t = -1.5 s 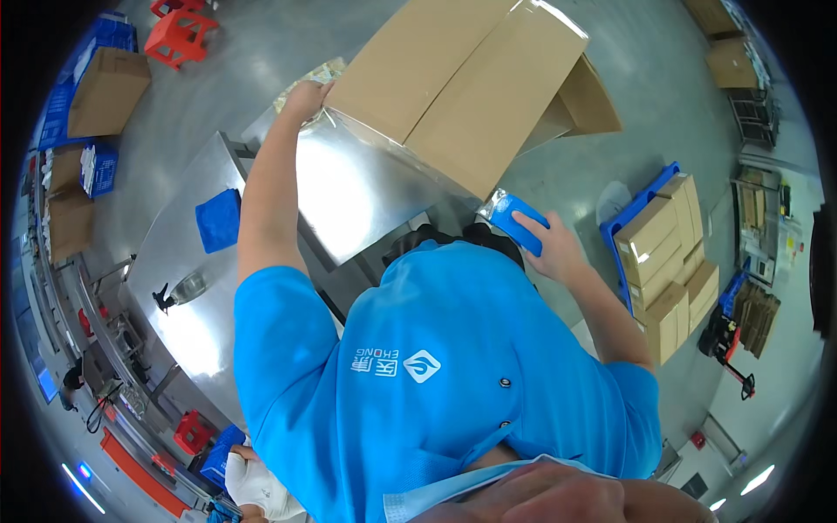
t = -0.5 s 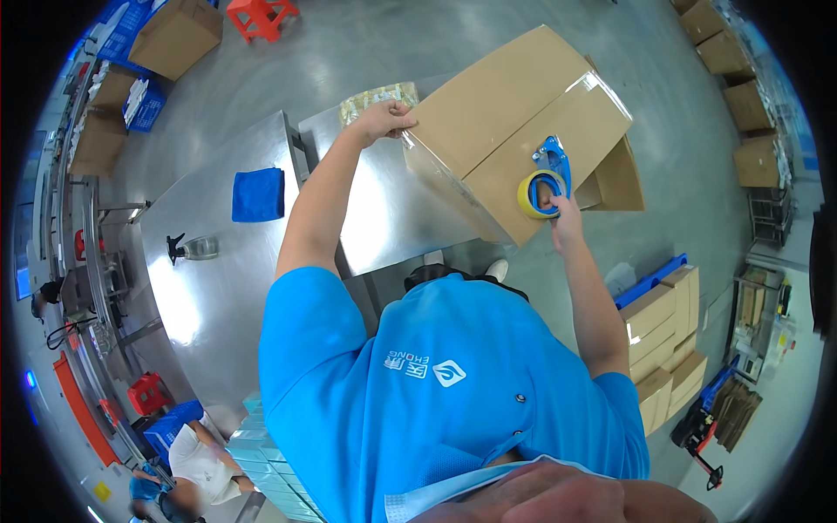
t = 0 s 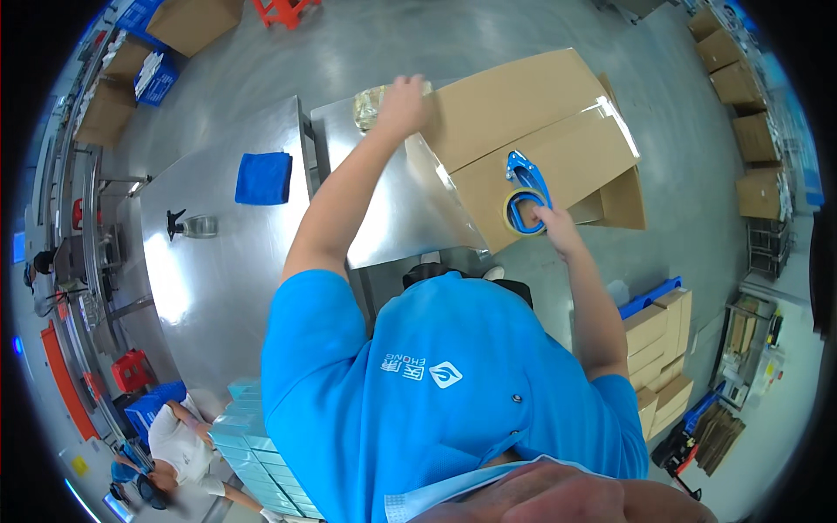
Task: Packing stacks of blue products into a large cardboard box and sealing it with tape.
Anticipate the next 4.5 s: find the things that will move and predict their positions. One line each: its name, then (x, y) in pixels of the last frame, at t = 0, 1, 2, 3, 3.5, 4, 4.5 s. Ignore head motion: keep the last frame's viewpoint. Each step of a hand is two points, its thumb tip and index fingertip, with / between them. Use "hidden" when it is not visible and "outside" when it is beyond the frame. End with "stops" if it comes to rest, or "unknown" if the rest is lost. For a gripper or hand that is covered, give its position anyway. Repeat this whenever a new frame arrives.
large cardboard box: (523, 144) (528, 134) (510, 136) (498, 154) (457, 178) (465, 160) (435, 106)
blue tape dispenser: (527, 196) (513, 177) (513, 167) (598, 119) (551, 172) (558, 172) (569, 173)
left hand: (430, 106)/(413, 82) (478, 205)/(460, 205) (443, 176)/(435, 181) (409, 249)/(396, 239) (363, 227)/(343, 231) (368, 186)/(341, 164) (257, 204)/(276, 183)
right hand: (534, 210)/(531, 193) (524, 192)/(517, 159) (522, 181)/(513, 160) (606, 129)/(596, 123) (554, 177)/(557, 173) (570, 110)/(561, 108) (630, 90)/(602, 82)

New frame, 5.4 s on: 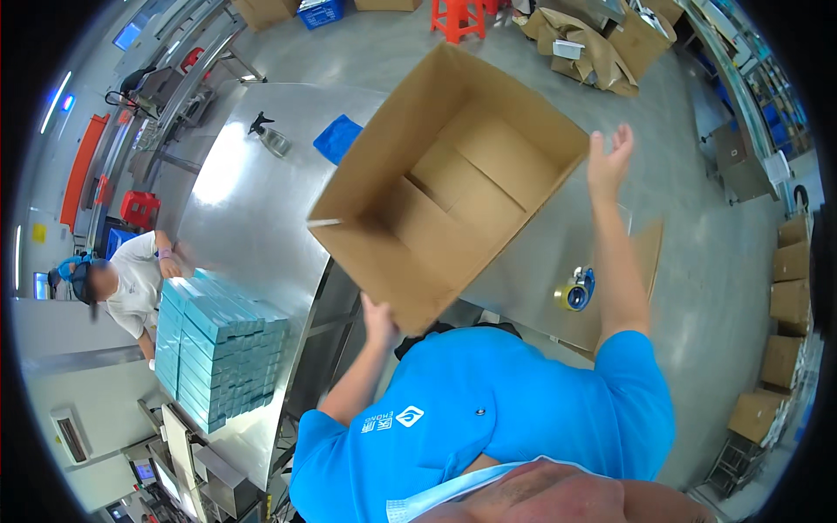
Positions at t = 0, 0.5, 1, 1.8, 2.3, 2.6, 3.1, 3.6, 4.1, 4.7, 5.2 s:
large cardboard box: (445, 190) (451, 190) (456, 191) (448, 191) (450, 192) (455, 185) (459, 193) (460, 191) (460, 191) (469, 201) (476, 205)
left hand: (391, 297)/(378, 279) (354, 211)/(352, 203) (398, 200)/(390, 173) (371, 199)/(369, 169) (411, 97)/(403, 75) (430, 79)/(413, 66) (463, 194)/(439, 158) (422, 207)/(413, 178) (367, 190)/(384, 181) (356, 190)/(349, 190) (380, 193)/(365, 182)
right hand: (594, 131)/(628, 126) (525, 203)/(549, 193) (453, 212)/(483, 188) (442, 225)/(470, 192) (451, 229)/(474, 197) (452, 231)/(474, 200) (468, 224)/(474, 200) (485, 248)/(517, 217) (555, 273)/(556, 246) (573, 266)/(579, 260) (523, 256)/(546, 242)

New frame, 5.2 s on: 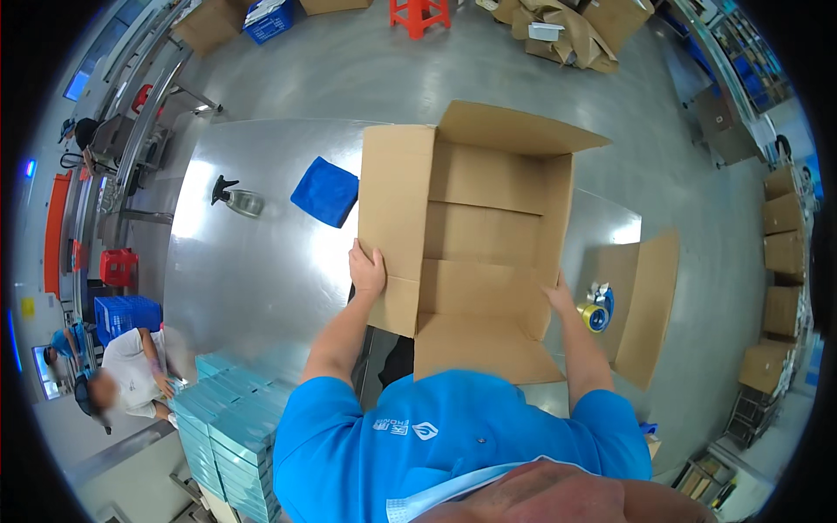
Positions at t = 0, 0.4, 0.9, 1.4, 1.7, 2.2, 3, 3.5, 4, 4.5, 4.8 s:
large cardboard box: (484, 242) (483, 235) (476, 236) (475, 226) (476, 226) (470, 239) (479, 228) (479, 266) (470, 268) stops
row of teal product packs: (235, 447) (235, 447) (235, 447) (235, 447) (235, 447) (235, 447) (235, 447) (235, 447) (235, 447) (247, 462) (248, 456)
left hand: (375, 248)/(353, 238) (399, 228)/(390, 232) (406, 242)/(386, 222) (398, 246)/(388, 238) (399, 239)/(389, 231) (410, 238)/(394, 226) (412, 242)/(389, 225) (384, 409)/(362, 398) (290, 521)/outside (286, 501)/(261, 511) (285, 488)/(259, 492)
right hand: (538, 284)/(557, 262) (540, 288)/(560, 265) (484, 378)/(491, 348) (492, 304)/(497, 278) (488, 293)/(486, 272) (493, 360)/(492, 349) (493, 309)/(487, 317) (447, 355)/(450, 354) (302, 412)/(285, 384) (283, 456)/(250, 466) (288, 450)/(255, 460)

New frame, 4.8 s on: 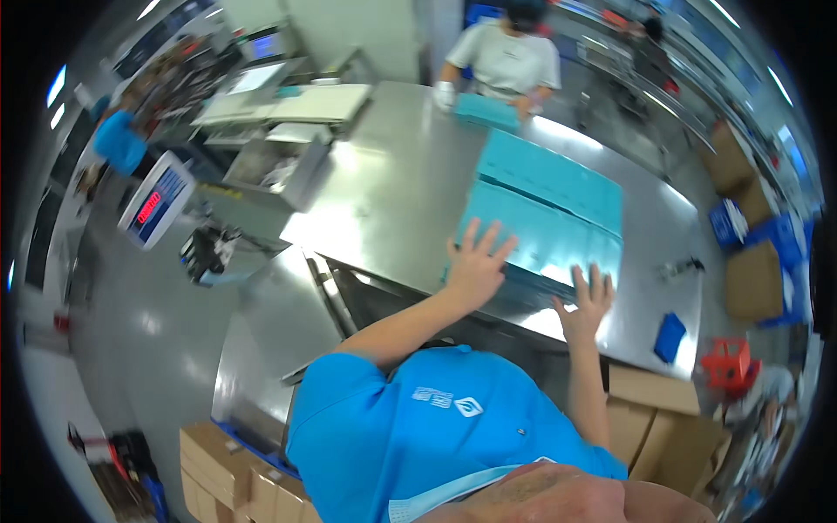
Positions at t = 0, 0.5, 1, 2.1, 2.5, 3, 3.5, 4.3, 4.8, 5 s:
row of teal product packs: (543, 238) (542, 239) (639, 341) (578, 431) (594, 441) stops
row of teal product packs: hidden hidden (532, 243) (532, 243) (532, 243) (532, 243) (534, 244) (660, 398) (602, 452) (593, 448)
left hand: (497, 271)/(515, 240) (493, 256)/(513, 233) (602, 339)/(634, 325) (578, 424)/(588, 423) (585, 379)/(601, 365) (477, 277)/(486, 242) (486, 267)/(504, 243) (630, 377)/(653, 372) (600, 428)/(611, 428) (591, 425)/(603, 425)
right hand: (559, 300)/(575, 269) (563, 290)/(577, 261) (636, 397)/(663, 376) (568, 449)/(577, 453) (583, 410)/(608, 405) (543, 302)/(569, 269) (548, 294)/(559, 265) (632, 434)/(657, 422) (580, 466)/(593, 466) (571, 456)/(583, 456)

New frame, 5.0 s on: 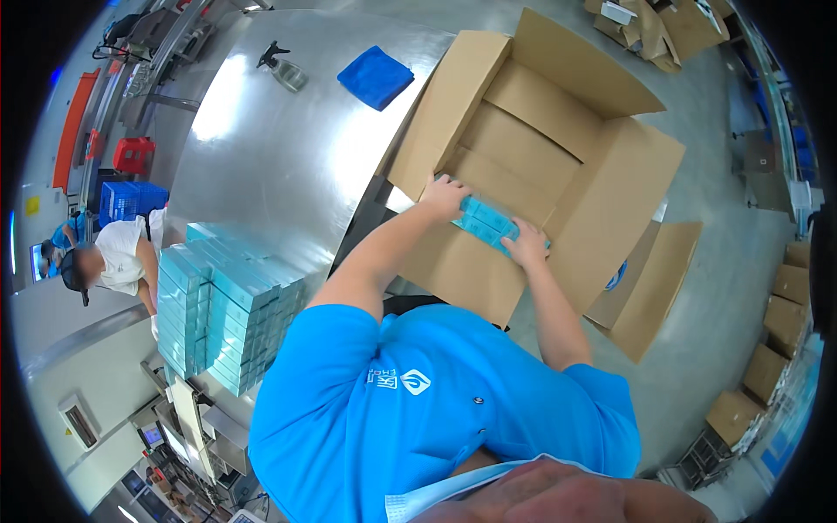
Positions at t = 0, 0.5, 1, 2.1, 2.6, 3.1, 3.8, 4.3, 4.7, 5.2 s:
row of teal product packs: (235, 320) (235, 320) (235, 320) (274, 305) (498, 196) (492, 206) (484, 206) stops
row of teal product packs: hidden hidden hidden (239, 337) (239, 337) (239, 337) (239, 337) (242, 332) (233, 345) (372, 225)
left hand: (459, 217)/(469, 193) (378, 273)/(366, 246) (263, 365)/(232, 362) (270, 339)/(249, 321) (465, 198)/(476, 175) (459, 200)/(468, 181) (263, 365)/(235, 362) (273, 356)/(245, 350) (250, 366)/(229, 359) (354, 241)/(349, 211)
right hand: (500, 241)/(512, 218) (443, 247)/(450, 208) (276, 322)/(239, 319) (327, 300)/(297, 279) (527, 227)/(537, 199) (504, 229)/(520, 200) (288, 318)/(249, 312) (282, 318)/(250, 319) (264, 326)/(238, 319) (439, 237)/(434, 196)

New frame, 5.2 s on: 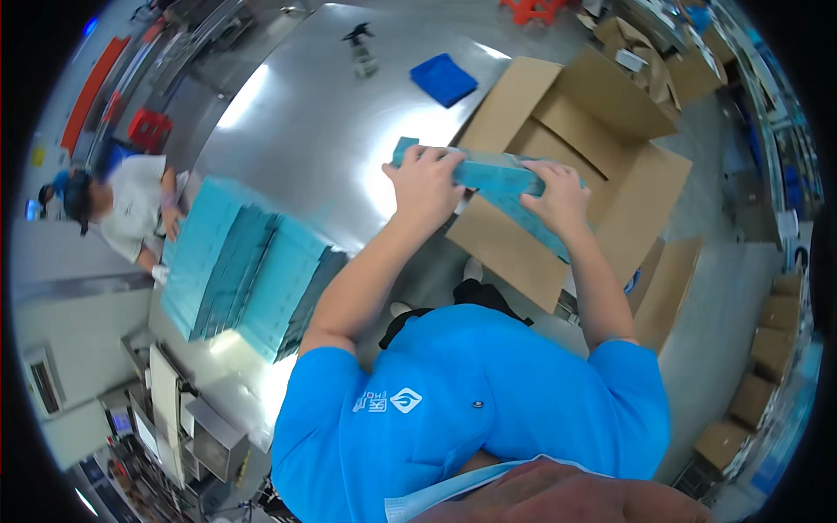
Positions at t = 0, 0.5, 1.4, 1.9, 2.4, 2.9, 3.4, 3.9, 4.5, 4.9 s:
row of teal product packs: (484, 171) (555, 191) (549, 188) stops
row of teal product packs: (281, 288) (281, 288) (281, 288) (277, 290) (272, 296) (476, 175) (578, 172) (559, 178) (540, 175) (540, 175)
left hand: (454, 190)/(458, 159) (534, 187)/(543, 173) (324, 295)/(302, 280) (308, 322)/(278, 309) (280, 323)/(262, 307) (437, 191)/(437, 164) (544, 168)/(552, 154) (532, 186)/(541, 161) (307, 309)/(278, 299) (312, 324)/(284, 309)
right hand: (526, 200)/(526, 166) (568, 218)/(576, 201) (393, 261)/(373, 225) (328, 281)/(295, 272) (312, 279)/(286, 263) (506, 195)/(506, 164) (579, 198)/(589, 182) (562, 204)/(570, 188) (421, 232)/(415, 194) (335, 281)/(303, 269)

